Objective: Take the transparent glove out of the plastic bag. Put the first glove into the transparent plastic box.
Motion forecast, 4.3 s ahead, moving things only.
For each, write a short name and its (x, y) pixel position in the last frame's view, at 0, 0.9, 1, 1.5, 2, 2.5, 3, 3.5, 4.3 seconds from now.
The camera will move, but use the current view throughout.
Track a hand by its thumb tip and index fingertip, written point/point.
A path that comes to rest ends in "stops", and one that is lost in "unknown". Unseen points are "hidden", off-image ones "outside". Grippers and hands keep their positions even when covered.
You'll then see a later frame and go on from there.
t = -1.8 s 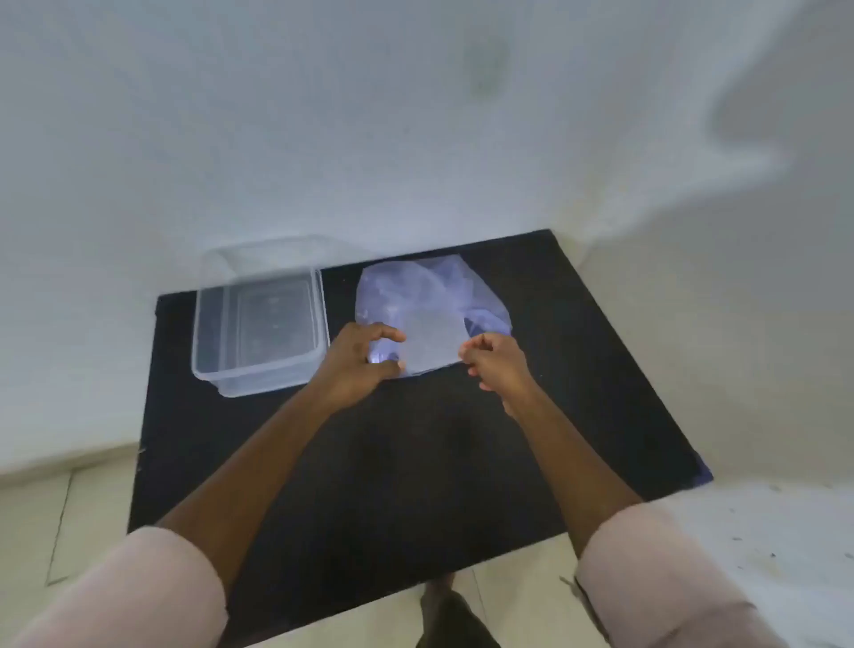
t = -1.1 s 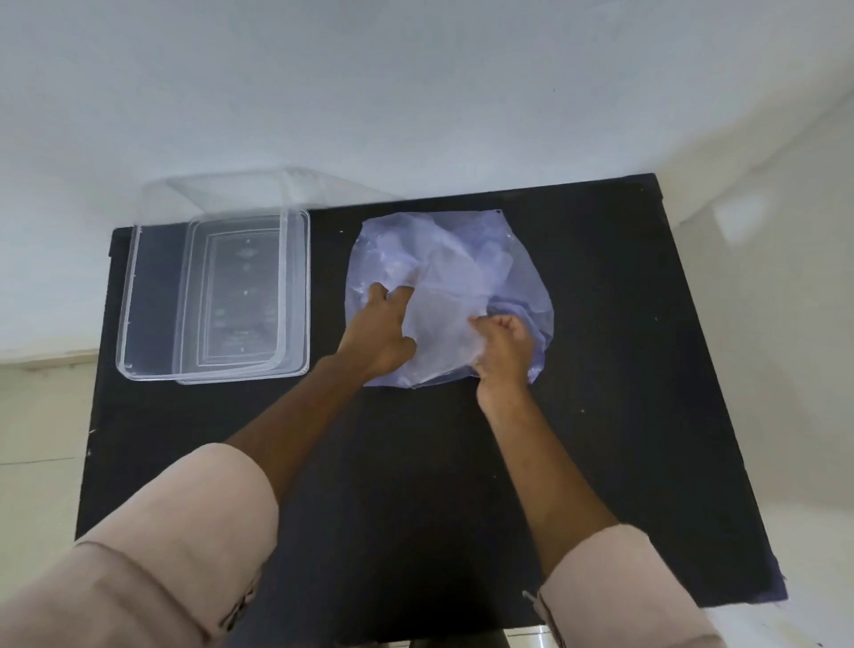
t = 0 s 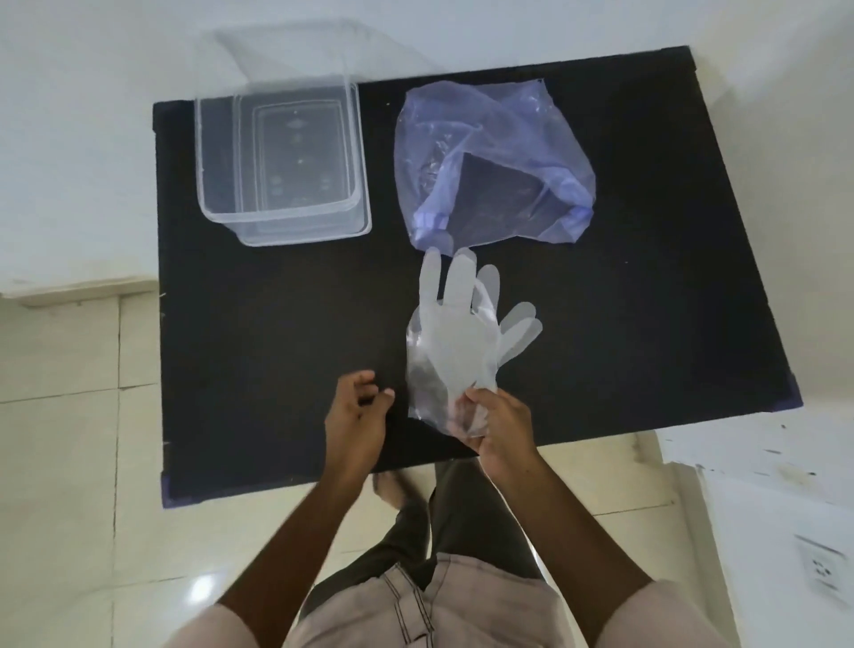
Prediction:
transparent plastic glove: (463, 345) (437, 383) (435, 379) (434, 381) (431, 388) (428, 387) (426, 387) (425, 386) (503, 323)
transparent plastic glove: (459, 351) (448, 376) (446, 372) (446, 372) (445, 375) (446, 372) (443, 384) stops
left hand: (387, 394)/(378, 379) (400, 388)/(401, 384) (391, 384)/(395, 384) (385, 440)/(394, 450) (373, 432)/(394, 445) (387, 434)/(395, 446) (374, 441)/(363, 428) (426, 486)/(405, 429) (419, 468)/(408, 420)
right hand: (462, 392)/(464, 390) (461, 402)/(485, 382) (432, 419)/(447, 394) (429, 444)/(438, 404) (380, 465)/(403, 439) (408, 430)/(415, 446) (434, 414)/(440, 423) (432, 405)/(443, 404) (550, 217)/(552, 225)

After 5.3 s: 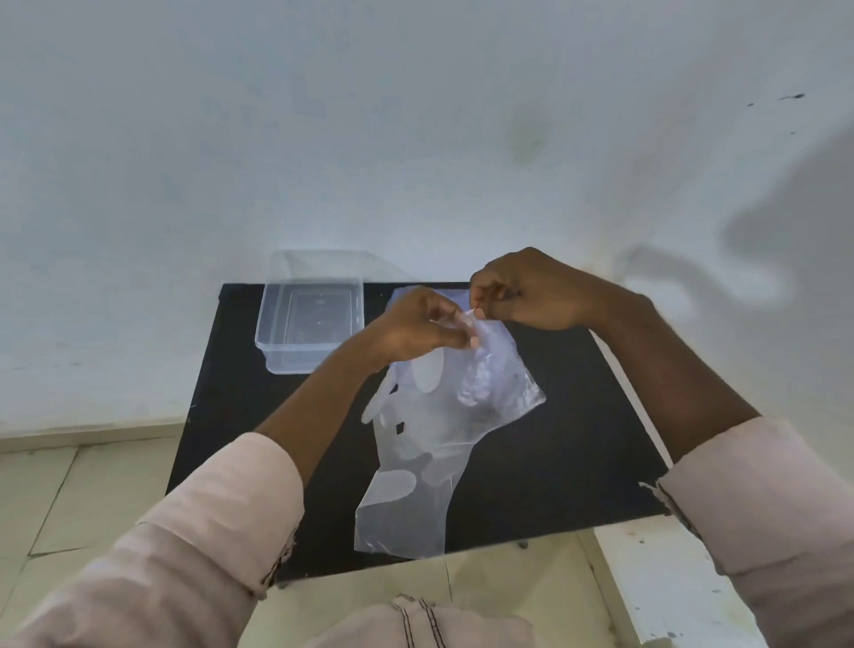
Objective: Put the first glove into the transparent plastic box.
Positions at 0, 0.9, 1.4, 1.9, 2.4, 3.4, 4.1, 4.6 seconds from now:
transparent plastic glove: (454, 387) (462, 372) (407, 356) (327, 350) (307, 300) (309, 273) (313, 305) (316, 313)
left hand: (476, 337)/(470, 326) (418, 304)/(421, 304) (349, 299)/(357, 302) (290, 284)/(298, 289) (278, 237)/(285, 238) (287, 299)/(288, 302) (296, 331)/(298, 334) (293, 343)/(299, 346)
right hand: (479, 304)/(483, 309) (481, 295)/(482, 300) (430, 293)/(433, 300) (373, 291)/(369, 293) (347, 245)/(341, 239) (330, 296)/(329, 300) (322, 324)/(320, 315) (343, 341)/(329, 336)

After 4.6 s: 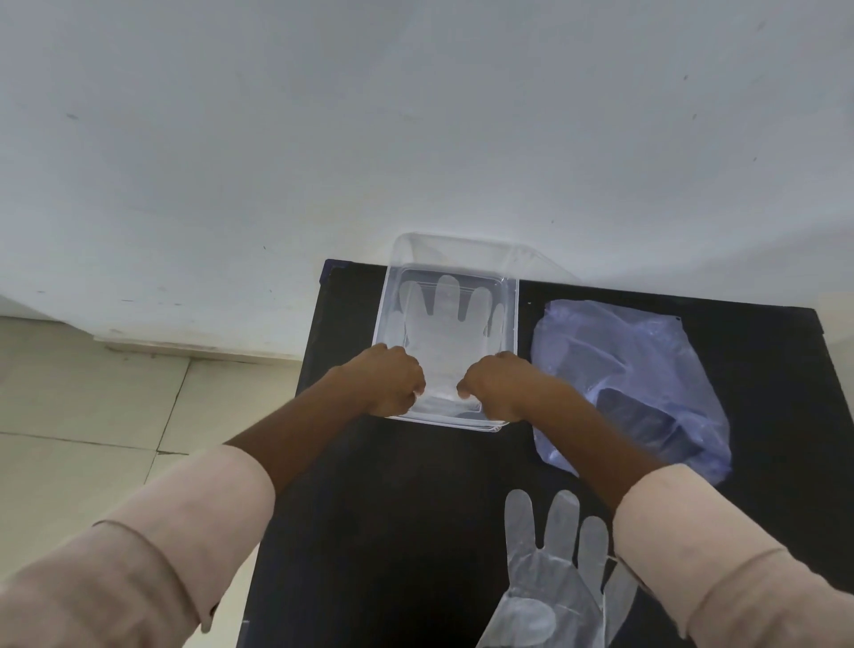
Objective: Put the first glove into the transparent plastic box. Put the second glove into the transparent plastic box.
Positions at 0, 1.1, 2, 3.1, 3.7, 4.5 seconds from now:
transparent plastic glove: (554, 595) (554, 595) (544, 584) (550, 573) (551, 567) (577, 561)
left hand: (413, 394)/(419, 387) (468, 363)/(480, 357) outside outside outside (582, 628)/(585, 622)
right hand: (482, 402)/(460, 382) (514, 369)/(507, 362) outside outside outside outside

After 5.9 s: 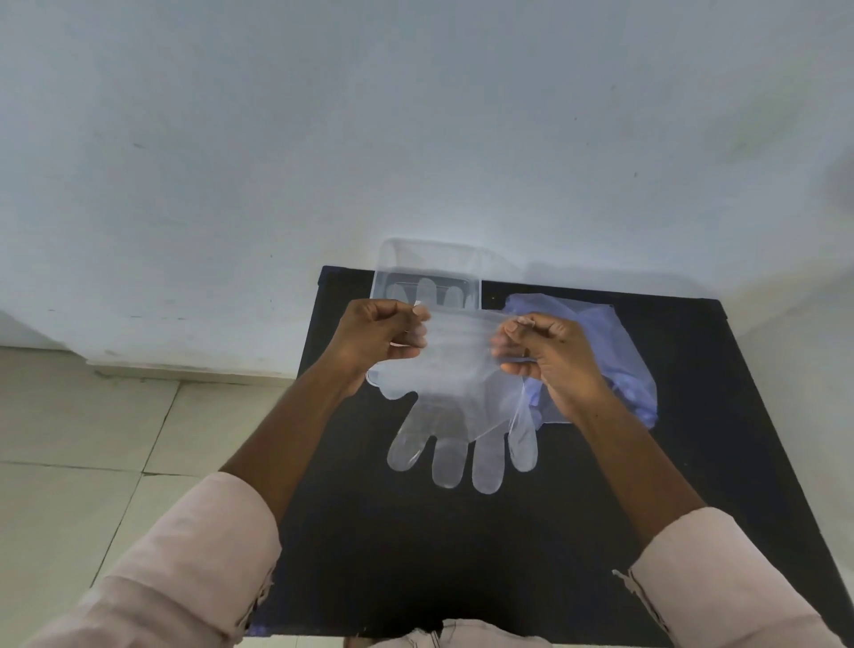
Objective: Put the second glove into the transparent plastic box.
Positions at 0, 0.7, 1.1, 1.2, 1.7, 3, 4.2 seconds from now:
transparent plastic glove: (460, 390) (449, 363) (438, 273) (437, 221) (430, 262) (426, 230) (427, 293)
left hand: (422, 309)/(426, 320) (417, 283)/(422, 293) (400, 192)/(407, 193) (403, 146)/(410, 151) (403, 281)/(404, 289) (395, 194)/(402, 198) (399, 326)/(397, 330)
right hand: (512, 325)/(500, 328) (496, 301)/(490, 308) (482, 210)/(469, 202) (492, 169)/(479, 165) (458, 283)/(457, 291) (470, 198)/(456, 203) (449, 340)/(447, 335)

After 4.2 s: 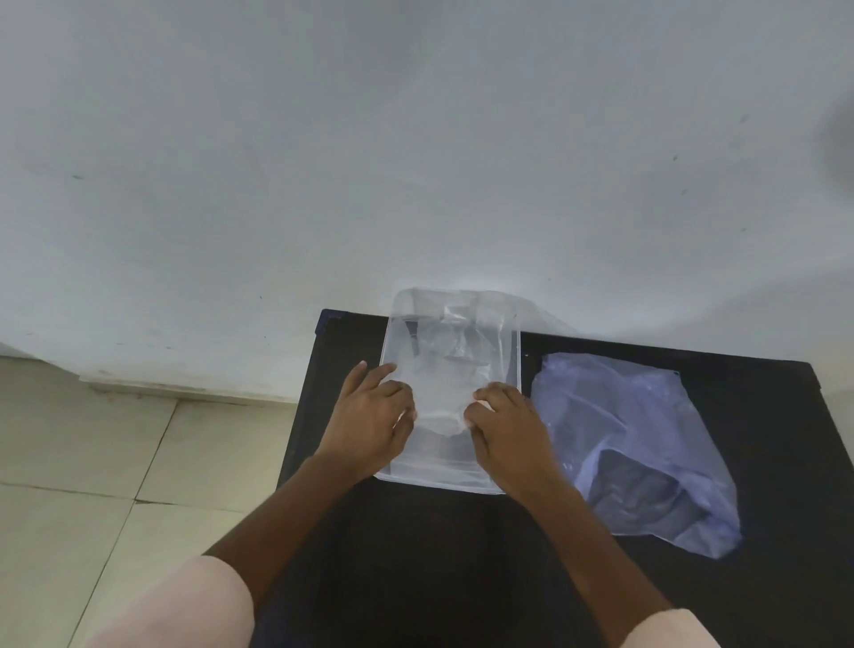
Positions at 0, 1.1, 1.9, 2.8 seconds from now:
transparent plastic glove: (447, 367) (443, 402) stops
left hand: (410, 414)/(408, 415) (417, 460)/(405, 454) (421, 438)/(421, 402) (430, 446)/(433, 408)
right hand: (474, 430)/(471, 423) (491, 471)/(474, 456) (458, 452)/(453, 428) (457, 399)/(478, 364)

